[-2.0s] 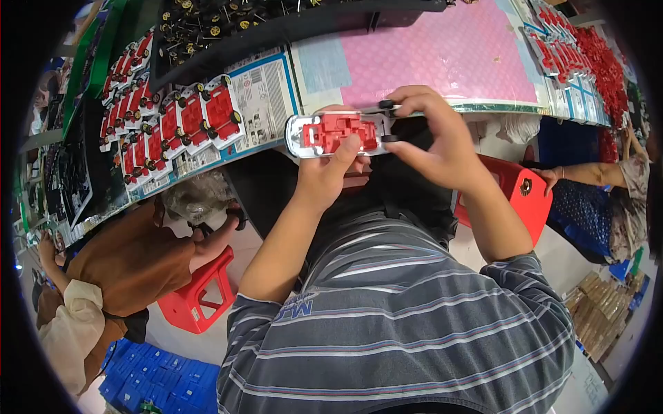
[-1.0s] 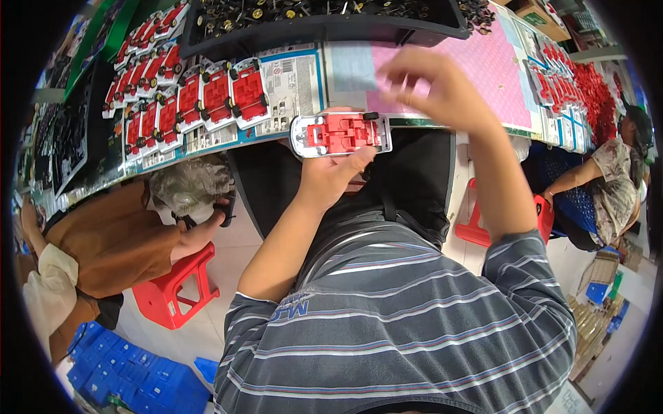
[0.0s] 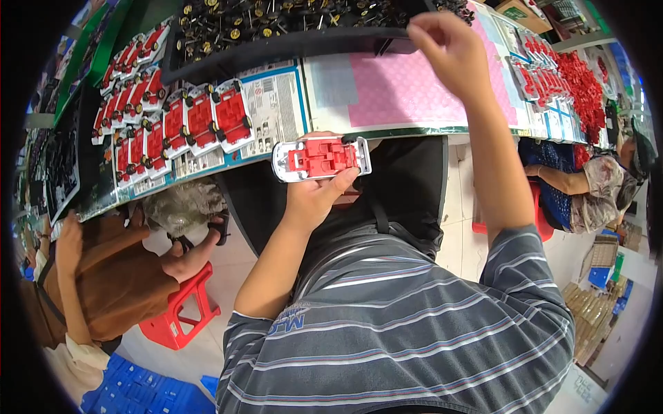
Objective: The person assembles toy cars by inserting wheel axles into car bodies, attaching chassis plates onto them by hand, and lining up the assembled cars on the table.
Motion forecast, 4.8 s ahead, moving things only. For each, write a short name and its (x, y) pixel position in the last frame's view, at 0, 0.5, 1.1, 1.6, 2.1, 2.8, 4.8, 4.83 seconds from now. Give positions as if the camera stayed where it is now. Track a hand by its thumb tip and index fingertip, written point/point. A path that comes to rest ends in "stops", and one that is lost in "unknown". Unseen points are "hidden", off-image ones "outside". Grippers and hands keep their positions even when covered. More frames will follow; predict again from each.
red and white toy car body: (321, 158) (325, 160) (328, 153) (323, 171) (130, 198) (119, 158) stops
red and white toy car body: hidden hidden hidden hidden hidden (537, 91) (344, 154) (344, 155)
axle with black wheels: (352, 155) (356, 158) (354, 170) (351, 181) hidden hidden hidden hidden
axle with black wheels: hidden hidden (328, 128) (293, 160) hidden hidden hidden hidden
left hand: (356, 173)/(338, 142) (356, 172)/(342, 145) (365, 172)/(349, 148) (337, 186)/(326, 157) (123, 202)/(128, 197) (116, 157)/(108, 157) (344, 153)/(352, 135) (344, 155)/(351, 136)
right hand: (412, 34)/(415, 28) (366, 21)/(381, 16) (335, 152)/(335, 110) (355, 132)/(358, 107) (466, 97)/(467, 95) (532, 104)/(535, 94) (383, 175)/(390, 132) (381, 178)/(386, 135)

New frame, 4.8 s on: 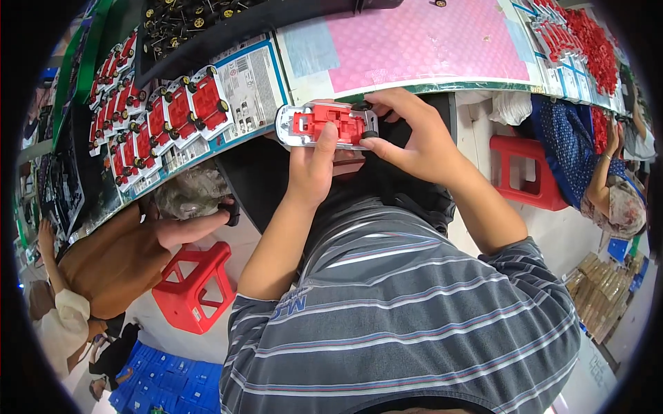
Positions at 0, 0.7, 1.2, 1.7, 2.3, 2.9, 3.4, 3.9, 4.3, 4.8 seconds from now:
red and white toy car body: (327, 126) (316, 129) (322, 137) (323, 132) (317, 138) (159, 191) (119, 174) (119, 173) (114, 169) (114, 169)
red and white toy car body: hidden hidden hidden hidden hidden hidden hidden hidden (532, 42) (348, 120)
axle with black wheels: (369, 120) (349, 126) (348, 137) (356, 131) (358, 135) (182, 191) (129, 181) hidden hidden hidden
axle with black wheels: hidden hidden hidden (364, 54) (290, 138) (139, 189) (107, 167) hidden hidden hidden
left hand: (324, 126)/(334, 105) (316, 129)/(325, 108) (308, 138)/(321, 117) (342, 139)/(341, 126) (343, 153)/(341, 129) (142, 198)/(147, 182) (103, 176)/(111, 168) (105, 167)/(119, 162) (148, 195)/(148, 193) (365, 118)/(367, 101)
right hand: (371, 146)/(371, 99) outside outside (370, 62)/(371, 60) (320, 155)/(317, 128) (436, 43)/(439, 43) (430, 44)/(434, 43) (435, 53)/(437, 50) (535, 56)/(549, 35) (439, 52)/(441, 19)

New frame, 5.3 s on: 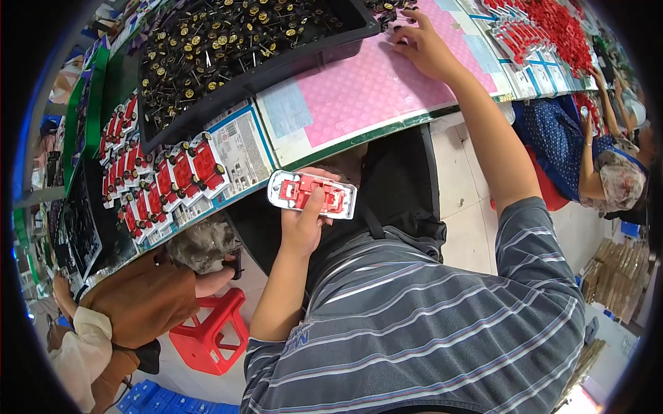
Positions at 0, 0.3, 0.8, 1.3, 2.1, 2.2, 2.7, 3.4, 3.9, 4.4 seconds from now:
red and white toy car body: (313, 195) (309, 196) (320, 193) (295, 183) (279, 195) (284, 192) (276, 196) (293, 195) (273, 225) (238, 235)
axle with black wheels: hidden hidden (413, 22) (338, 172) (321, 182) (328, 181) (320, 181) (320, 199) (320, 211) (276, 230)
axle with black wheels: hidden hidden hidden hidden hidden hidden (322, 25) (287, 192) (270, 203) (228, 218)
left hand: (317, 187)/(325, 175) (317, 186)/(326, 175) (337, 187)/(341, 172) (311, 176)/(317, 161) (296, 186)/(310, 168) (301, 183)/(315, 167) (296, 184)/(306, 168) (337, 199)/(333, 191) (303, 212)/(303, 199) (249, 230)/(246, 213)
right hand: (397, 44)/(396, 38) (400, 45)/(396, 25) (412, 28)/outside (343, 197)/(335, 150) (318, 26)/(319, 10) (299, 30)/(305, 17) (322, 27)/(325, 13) (299, 213)/(287, 179) (316, 181)/(310, 153) (315, 136)/(312, 120)

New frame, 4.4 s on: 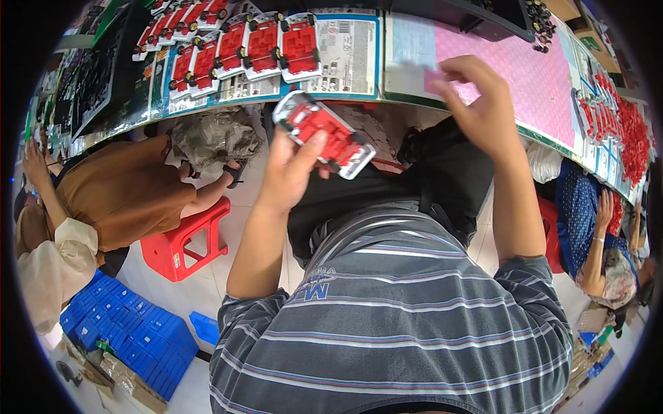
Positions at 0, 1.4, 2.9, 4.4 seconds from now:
red and white toy car body: (323, 135) (164, 77) stops
red and white toy car body: hidden (588, 115) (424, 142) (411, 129)
axle with black wheels: hidden hidden (533, 78) (439, 140)
left hand: (317, 137)/(318, 118) (159, 76)/(153, 82) (424, 125)/(429, 114) (421, 135)/(409, 101)
right hand: (441, 84)/(446, 69) (578, 122)/(592, 123) (525, 82)/(534, 87) (473, 3)/outside

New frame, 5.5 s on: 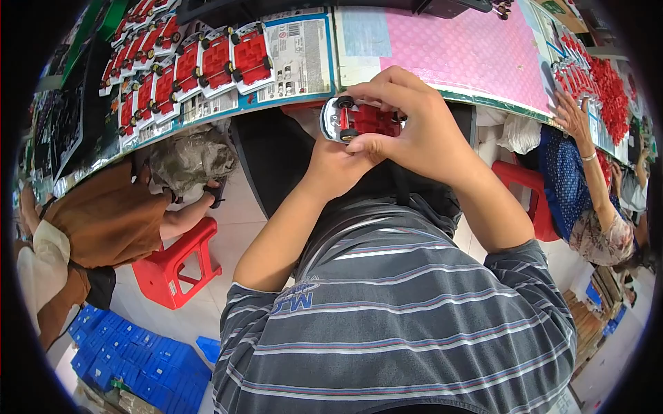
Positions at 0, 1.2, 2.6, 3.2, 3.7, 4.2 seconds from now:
red and white toy car body: (365, 120) (268, 164) (113, 113) (113, 113) hidden hidden
red and white toy car body: hidden hidden (565, 88) (516, 85) (423, 84) (407, 65)
axle with black wheels: (398, 123) (297, 177) hidden hidden hidden hidden
axle with black wheels: (346, 118) (247, 153) hidden hidden hidden hidden
axle with black wheels: hidden hidden hidden hidden (491, 11) (423, 85)
left hand: (387, 153)/(379, 115) (259, 175)/(259, 142) (139, 167)/(140, 163) (425, 134)/(418, 98) (404, 99)/(396, 76) (393, 82)/(385, 54)
right hand: (359, 150)/(356, 100) (458, 46)/(459, 43) (529, 81)/(535, 75) (509, 111)/(518, 101) (484, 9)/(499, 12) (434, 110)/(435, 65)

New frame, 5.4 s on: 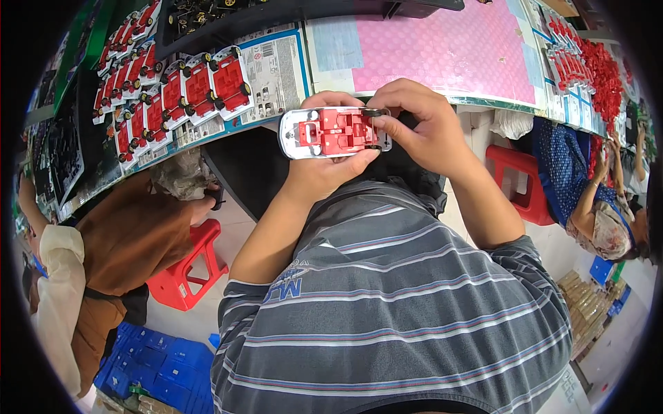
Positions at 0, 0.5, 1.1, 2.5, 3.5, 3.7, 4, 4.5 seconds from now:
red and white toy car body: (335, 131) (333, 142) (335, 137) (295, 121) (318, 129) (313, 136) (297, 151) (308, 146)
axle with black wheels: (373, 129) (374, 139) (373, 137) (331, 113) (335, 137) (336, 142) (337, 148) hidden
axle with black wheels: hidden hidden hidden hidden (295, 133) (289, 142) (278, 134) (294, 142)
left hand: (375, 157)/(350, 104) (378, 171)/(349, 110) (377, 166)/(351, 114) (330, 144)/(302, 96) (351, 153)/(333, 115) (350, 169)/(338, 132) (321, 161)/(298, 109) (340, 177)/(338, 155)
right hand: (378, 127)/(373, 107) (379, 129)/(371, 114) (380, 124)/(378, 116) outside (307, 157)/(301, 121) (304, 156)/(290, 116) (372, 72)/(378, 52) (303, 155)/(300, 118)

